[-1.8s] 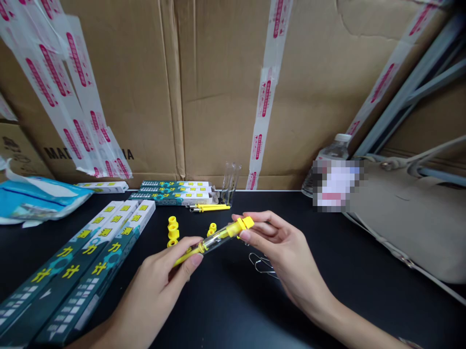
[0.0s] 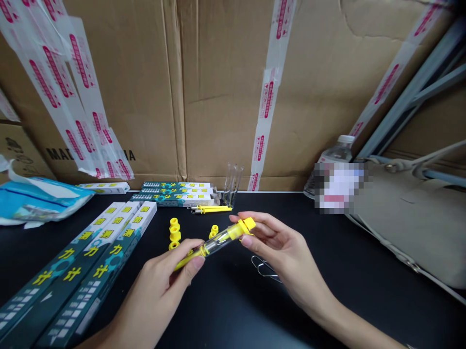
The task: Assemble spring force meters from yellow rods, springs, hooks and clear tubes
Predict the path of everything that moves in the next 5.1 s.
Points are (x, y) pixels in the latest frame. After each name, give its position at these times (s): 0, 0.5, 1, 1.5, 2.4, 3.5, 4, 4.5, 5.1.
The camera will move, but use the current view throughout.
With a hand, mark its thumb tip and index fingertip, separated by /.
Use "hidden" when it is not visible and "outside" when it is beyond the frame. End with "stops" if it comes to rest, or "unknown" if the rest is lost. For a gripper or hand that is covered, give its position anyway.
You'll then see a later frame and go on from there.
right hand: (241, 235)/(240, 219) (241, 235)/(243, 216) (244, 231)/(248, 223) (244, 232)/(250, 225) (244, 236)/(250, 230) (244, 234)/(248, 235) (242, 237)/(239, 222) (242, 235)/(245, 230) (244, 235)/(244, 219)

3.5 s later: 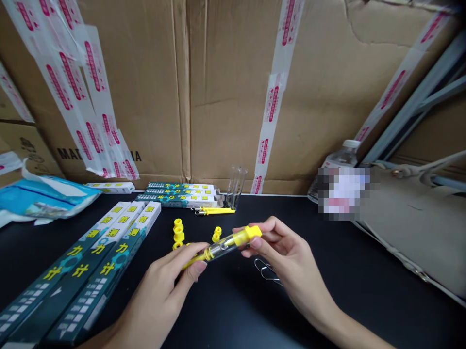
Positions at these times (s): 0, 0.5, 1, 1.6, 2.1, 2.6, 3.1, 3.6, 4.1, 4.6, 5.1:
right hand: (248, 236)/(253, 237) (247, 239)/(244, 224) (247, 237)/(249, 233) (249, 237)/(248, 221) (249, 235)/(249, 224) (248, 235)/(247, 221) (249, 235)/(247, 219) (249, 235)/(245, 220) (249, 235)/(243, 217) (249, 235)/(243, 216) (248, 238)/(253, 239)

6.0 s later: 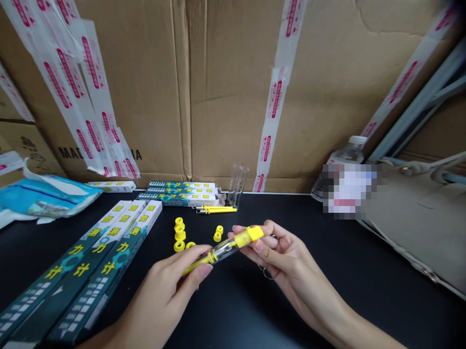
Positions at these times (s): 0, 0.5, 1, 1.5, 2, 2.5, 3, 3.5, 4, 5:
left hand: (206, 262)/(215, 254) (207, 261)/(216, 254) (207, 261)/(216, 254) (207, 261)/(216, 257) (206, 263)/(216, 258) (206, 261)/(216, 257) (208, 261)/(216, 259) (207, 261)/(212, 267) (208, 260)/(212, 269) (206, 262)/(214, 263)
right hand: (251, 237)/(262, 244) (251, 237)/(245, 222) (250, 237)/(261, 243) (251, 238)/(258, 242) (251, 238)/(247, 230) (251, 237)/(244, 222) (252, 236)/(249, 224) (249, 237)/(260, 242) (250, 239)/(251, 238) (248, 238)/(252, 238)

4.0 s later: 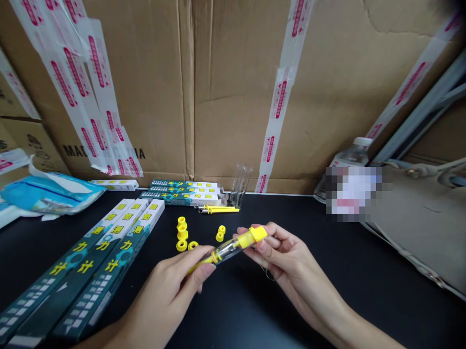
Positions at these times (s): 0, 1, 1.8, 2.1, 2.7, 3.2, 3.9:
left hand: (211, 259)/(215, 268) (209, 261)/(216, 263) (209, 262)/(217, 261) (209, 261)/(216, 263) (210, 264)/(220, 256) stops
right hand: (254, 239)/(255, 238) (252, 238)/(255, 238) (255, 238)/(249, 223) (253, 238)/(252, 231) (254, 237)/(251, 231) (255, 237)/(251, 224) (254, 239)/(262, 244)

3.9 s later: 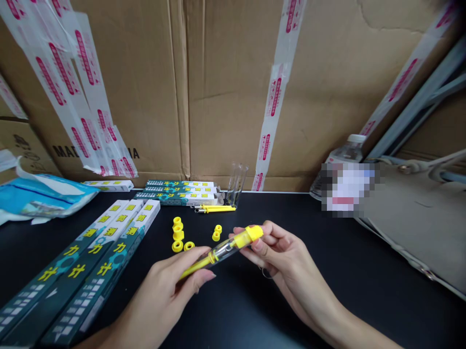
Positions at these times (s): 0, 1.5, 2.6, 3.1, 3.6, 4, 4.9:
clear tube force meter with yellow caps: (212, 257) (210, 261) (206, 251) (192, 251) (190, 255) (187, 266) (175, 284)
U-shaped metal wire handle: hidden hidden hidden (284, 251) (284, 251) (288, 254) (270, 314)
left hand: (207, 269)/(215, 255) (212, 268)/(214, 256) (211, 261)/(213, 257) (201, 247)/(202, 242) (202, 259)/(201, 254) (198, 270)/(214, 248) (197, 266)/(209, 272)
right hand: (249, 238)/(257, 243) (249, 237)/(242, 231) (262, 220)/(245, 211) (262, 234)/(258, 237) (277, 238)/(273, 235) (280, 242)/(286, 242) (246, 264)/(236, 265)

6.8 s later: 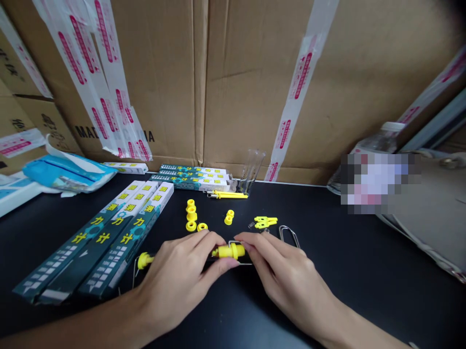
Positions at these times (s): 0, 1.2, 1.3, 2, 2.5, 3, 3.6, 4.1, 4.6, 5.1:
clear tube force meter with yellow caps: (191, 256) (189, 268) (190, 271) (191, 269) (186, 263) (186, 270) (189, 273) (192, 275) (194, 273) (189, 274)
U-shaped metal wire handle: (243, 253) (246, 261) (247, 264) (247, 259) (241, 253) (243, 264) hidden hidden hidden hidden
left hand: (228, 254)/(224, 255) (226, 263)/(222, 271) (228, 265)/(224, 272) (233, 261)/(225, 268) (228, 256)/(226, 252) (221, 258)/(228, 257) (227, 258)/(227, 267) (233, 258)/(230, 272) (234, 256)/(226, 269) (232, 259)/(225, 268)
right hand: (250, 249)/(236, 244) (259, 258)/(241, 266) (262, 259)/(244, 266) (259, 255)/(244, 258) (248, 255)/(243, 263) (237, 266)/(249, 278) (244, 266)/(258, 296) (236, 244)/(253, 275) (236, 243)/(256, 272) (234, 241)/(260, 270)

